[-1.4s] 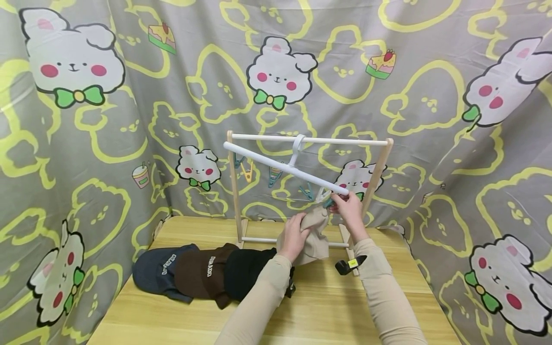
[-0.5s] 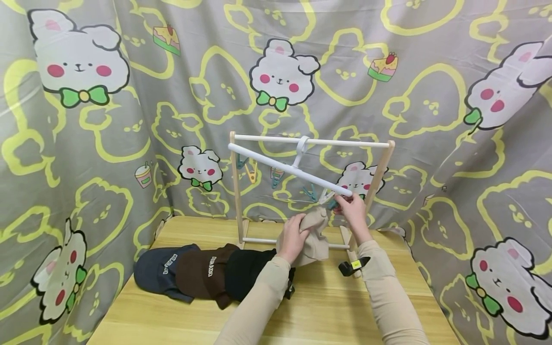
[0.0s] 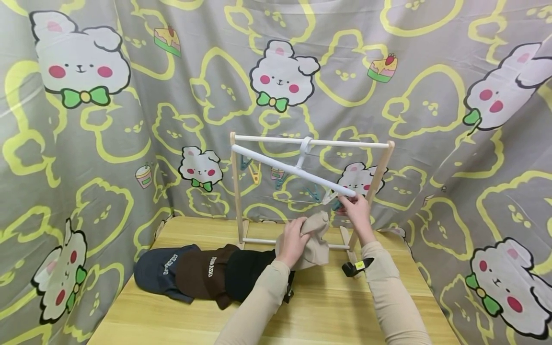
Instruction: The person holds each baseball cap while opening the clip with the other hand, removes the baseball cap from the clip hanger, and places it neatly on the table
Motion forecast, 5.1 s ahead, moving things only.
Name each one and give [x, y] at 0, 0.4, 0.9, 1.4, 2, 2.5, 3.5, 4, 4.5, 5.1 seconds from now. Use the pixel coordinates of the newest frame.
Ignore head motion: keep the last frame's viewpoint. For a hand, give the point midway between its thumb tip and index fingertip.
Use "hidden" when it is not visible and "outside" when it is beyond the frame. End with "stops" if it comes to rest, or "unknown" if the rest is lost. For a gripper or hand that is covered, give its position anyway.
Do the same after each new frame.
beige baseball cap: [309, 241] [307, 246] [308, 252] [308, 256] [307, 260] [307, 262] [307, 266] stops
white clip hanger: [298, 172] [299, 171] [300, 170] [300, 170] [301, 170] [301, 170] [305, 171] [309, 170] [314, 170] [321, 169]
left hand: [312, 227] [313, 231] [315, 237] [316, 241] [316, 246] [317, 249] [320, 254] stops
right hand: [344, 199] [347, 199] [347, 200] [348, 200] [348, 200] [348, 200] [352, 201] [356, 200] [360, 201] [365, 203]

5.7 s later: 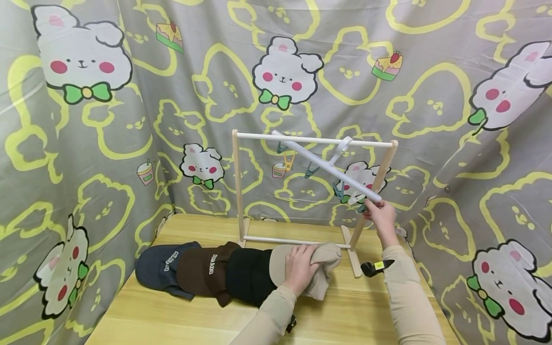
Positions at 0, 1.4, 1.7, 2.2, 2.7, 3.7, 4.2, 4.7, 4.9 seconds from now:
left hand: [323, 255] [324, 260] [323, 260] [323, 262] [323, 265] [325, 272] stops

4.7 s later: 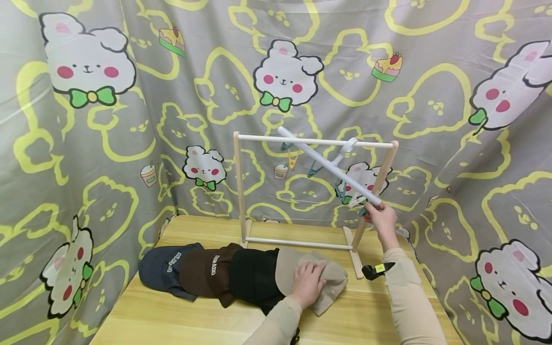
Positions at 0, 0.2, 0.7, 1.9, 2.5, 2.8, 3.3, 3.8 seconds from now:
white clip hanger: [332, 168] [332, 168] [331, 168] [336, 171] [343, 172] stops
left hand: [326, 274] [326, 273] [324, 270] [318, 264] [312, 260] [306, 256] [299, 253] [291, 250]
right hand: [372, 204] [372, 204] [372, 204] [380, 203] [378, 207] [375, 209] [369, 215] [365, 220]

